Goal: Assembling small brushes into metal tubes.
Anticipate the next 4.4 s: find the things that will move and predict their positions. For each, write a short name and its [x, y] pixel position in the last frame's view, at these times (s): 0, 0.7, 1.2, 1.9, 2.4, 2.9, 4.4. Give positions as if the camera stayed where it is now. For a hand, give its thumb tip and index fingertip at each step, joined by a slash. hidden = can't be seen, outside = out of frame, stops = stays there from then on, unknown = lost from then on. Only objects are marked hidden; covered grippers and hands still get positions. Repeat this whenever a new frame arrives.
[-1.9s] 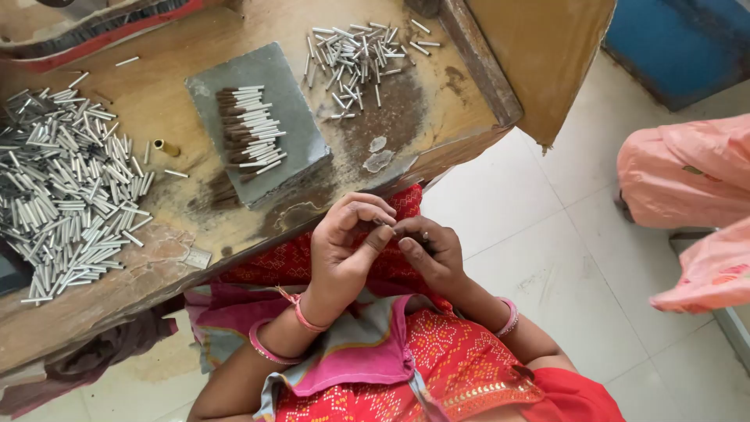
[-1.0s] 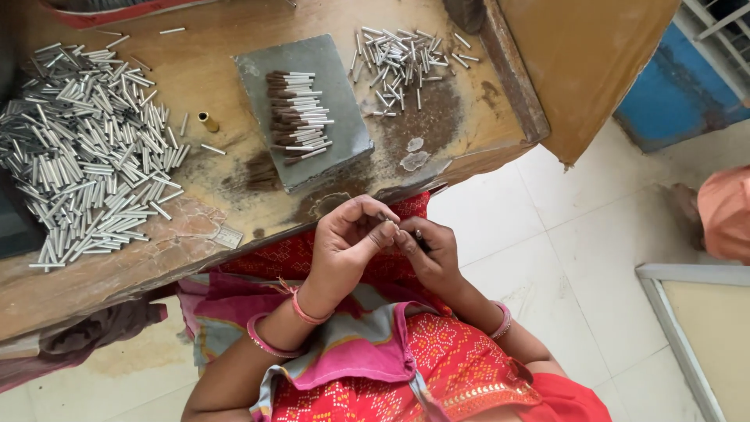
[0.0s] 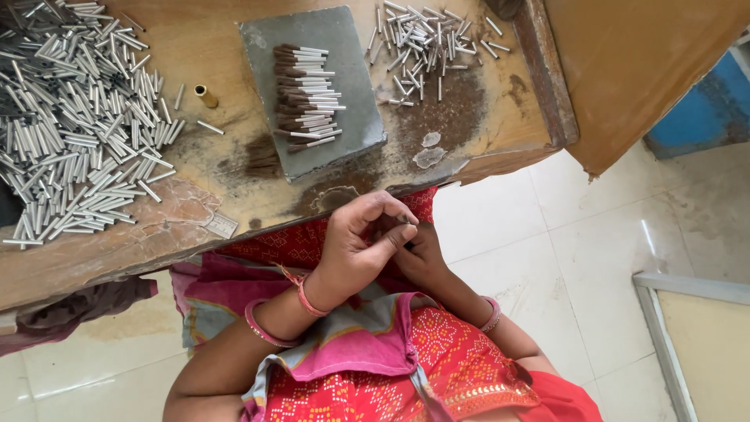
bundle of dark brown bristles: [408, 244] [414, 241] [418, 239] [427, 240] [423, 246] hidden [452, 236]
small silver metal tube: [407, 222] [418, 221] [425, 221] [420, 226] hidden hidden [431, 223]
left hand: [411, 229]/[409, 226] [427, 231]/[422, 221] [427, 230]/[425, 222] [421, 231]/[418, 225] [423, 234]/[421, 227] [424, 232]/[424, 224] [430, 221]/[435, 217]
right hand: [388, 235]/[382, 240] [380, 237]/[374, 230] [402, 237]/[395, 232] [410, 235]/[402, 225] [406, 239]/[400, 232] [389, 251]/[387, 236] [430, 231]/[428, 221]

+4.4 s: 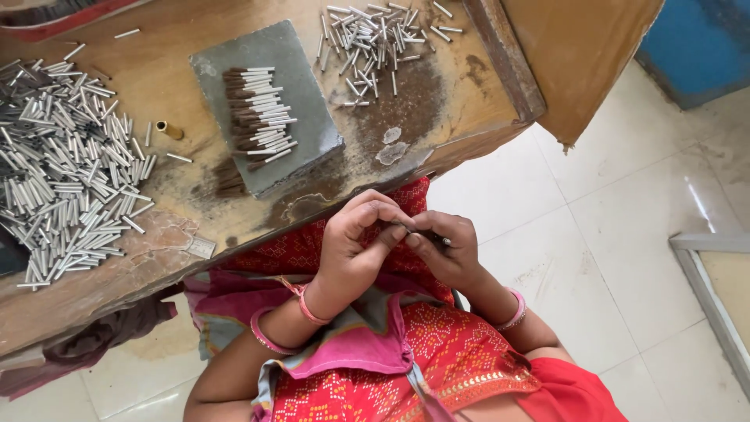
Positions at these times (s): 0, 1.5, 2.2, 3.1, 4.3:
bundle of dark brown bristles: [432, 238] [411, 238] [396, 135] [400, 194] [422, 219]
small silver metal tube: [407, 229] [386, 226] hidden hidden hidden
small silver metal tube: [355, 103] [355, 103] [367, 135] [371, 189] [392, 214]
left hand: [401, 228]/[405, 224] [385, 225]/[377, 215] [317, 154]/[321, 144] [365, 170]/[358, 164] [387, 205]/[385, 200]
right hand: [410, 236]/[408, 226] [397, 230]/[396, 227] [385, 133]/[394, 123] [388, 186]/[373, 143] [394, 206]/[403, 206]

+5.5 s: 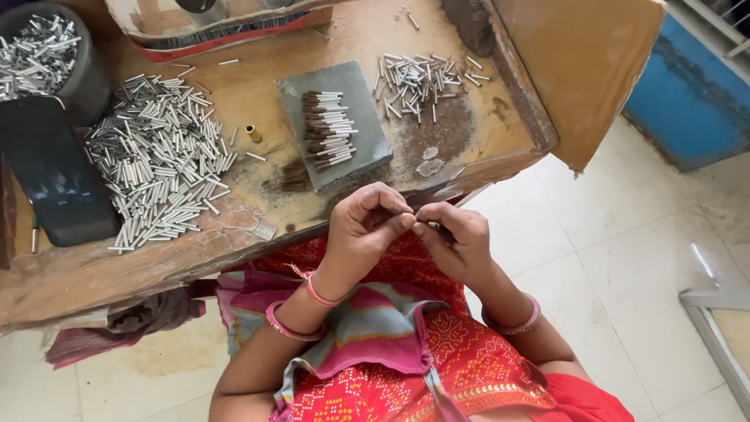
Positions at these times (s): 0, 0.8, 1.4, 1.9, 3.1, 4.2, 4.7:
bundle of dark brown bristles: [441, 230] [432, 111] [450, 145] [433, 147] [443, 213] [440, 190] [413, 196]
small silver metal tube: [414, 217] [360, 168] hidden hidden hidden hidden hidden
small silver metal tube: hidden hidden [430, 124] [415, 133] [414, 202] [412, 176] [396, 186]
left hand: [411, 219]/[404, 213] [360, 168]/[354, 162] [420, 156]/[428, 143] [400, 121]/[401, 118] [405, 192]/[403, 191] [407, 178]/[403, 173] [385, 174]/[383, 176]
right hand: [413, 228]/[418, 219] [423, 114]/[436, 102] [433, 152]/[444, 143] [439, 148]/[425, 126] [417, 205]/[427, 203] [414, 182]/[420, 175] [420, 201]/[403, 176]

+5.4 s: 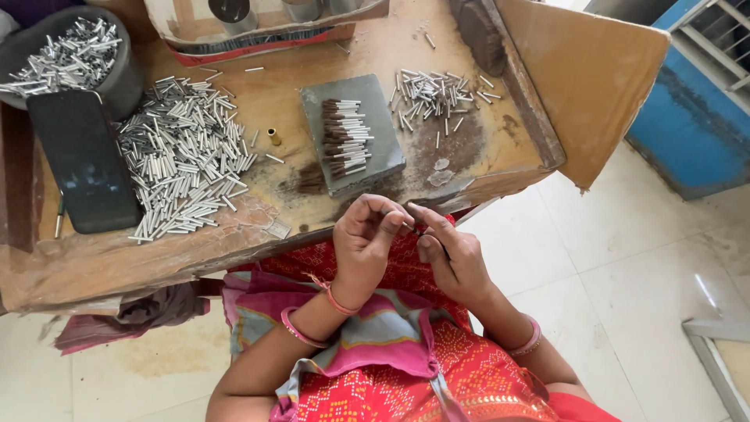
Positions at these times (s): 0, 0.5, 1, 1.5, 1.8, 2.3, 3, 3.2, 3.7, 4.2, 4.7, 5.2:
bundle of dark brown bristles: [424, 231] [443, 237] [444, 241] [469, 165] [447, 147] [457, 190] [427, 201] [429, 206] [429, 215] [462, 231] [475, 215] [458, 138]
small silver metal tube: [407, 225] [414, 216] [417, 230] [401, 186] [369, 138] hidden hidden hidden hidden hidden hidden hidden
small silver metal tube: [437, 140] [437, 140] [437, 140] [437, 140] [434, 145] [426, 180] [414, 192] [412, 196] [413, 205] [431, 217] [438, 214] [369, 131]
left hand: [398, 214]/[396, 214] [406, 212]/[402, 210] [407, 220]/[407, 217] [390, 189]/[387, 185] [374, 143]/[372, 131] [418, 174]/[418, 176] [400, 177]/[398, 178] [403, 186]/[401, 185] [401, 190]/[398, 184] [420, 206]/[423, 206] [425, 216]/[425, 206] [369, 135]/[366, 126]
right hand: [423, 237]/[416, 206] [426, 228]/[417, 214] [421, 235]/[430, 229] [450, 154]/[460, 157] [440, 148]/[450, 142] [431, 184]/[435, 178] [430, 201]/[421, 170] [430, 207]/[422, 176] [431, 218]/[421, 196] [435, 219]/[444, 220] [457, 204]/[452, 208] [455, 137]/[463, 134]

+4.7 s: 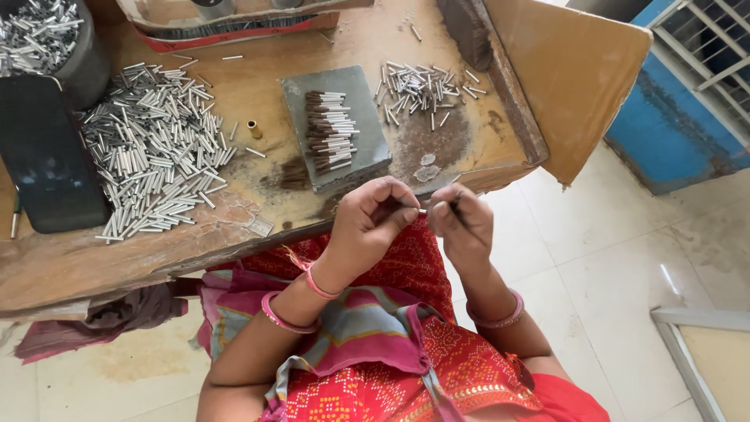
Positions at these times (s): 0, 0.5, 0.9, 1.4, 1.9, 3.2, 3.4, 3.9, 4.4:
bundle of dark brown bristles: [457, 212] [439, 135] [452, 175] [444, 191] [431, 194] [444, 234] [453, 233] [453, 233] [475, 166]
small silver metal tube: [422, 211] [351, 128] hidden hidden hidden hidden hidden hidden hidden
small silver metal tube: hidden [428, 133] [420, 164] [424, 175] [418, 188] [420, 213] [424, 209] [424, 220] [405, 192]
left hand: [408, 213]/[408, 204] [352, 132]/[348, 124] [415, 158]/[414, 156] [410, 188]/[412, 178] [404, 176]/[404, 175] [409, 201]/[408, 195] [416, 211]/[419, 202] [414, 213]/[414, 211] [386, 196]/[391, 190]
right hand: [440, 201]/[435, 206] [436, 135]/[444, 132] [427, 167]/[433, 162] [423, 182]/[432, 176] [432, 196]/[423, 182] [427, 220]/[423, 189] [431, 220]/[428, 207] [428, 223]/[437, 221] [455, 159]/[450, 167]

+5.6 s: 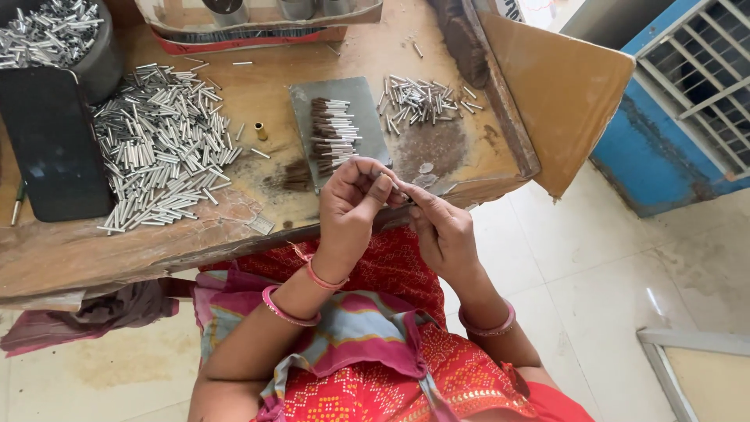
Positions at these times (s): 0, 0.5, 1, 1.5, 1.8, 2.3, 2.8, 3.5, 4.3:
bundle of dark brown bristles: [412, 204] [416, 211] [428, 236] [430, 247] [424, 249] [409, 259] [398, 264] [399, 270] [408, 265]
small silver metal tube: [397, 188] [405, 200] [404, 213] [410, 228] [410, 233] [421, 219] [411, 213] [418, 216] [438, 214]
left hand: [385, 176]/[387, 177] [396, 190]/[397, 188] [396, 206]/[395, 200] [401, 212]/[393, 210] [411, 216]/[401, 215] [417, 219]/[407, 215] [408, 215]/[396, 211] [421, 224]/[409, 220] [430, 219]/[425, 213]
right hand: [416, 204]/[406, 182] [419, 211]/[412, 189] [415, 225]/[414, 193] [413, 238]/[409, 222] [406, 243]/[405, 226] [396, 255]/[390, 243] [387, 263]/[381, 251] [387, 270]/[379, 254] [393, 266]/[386, 250]

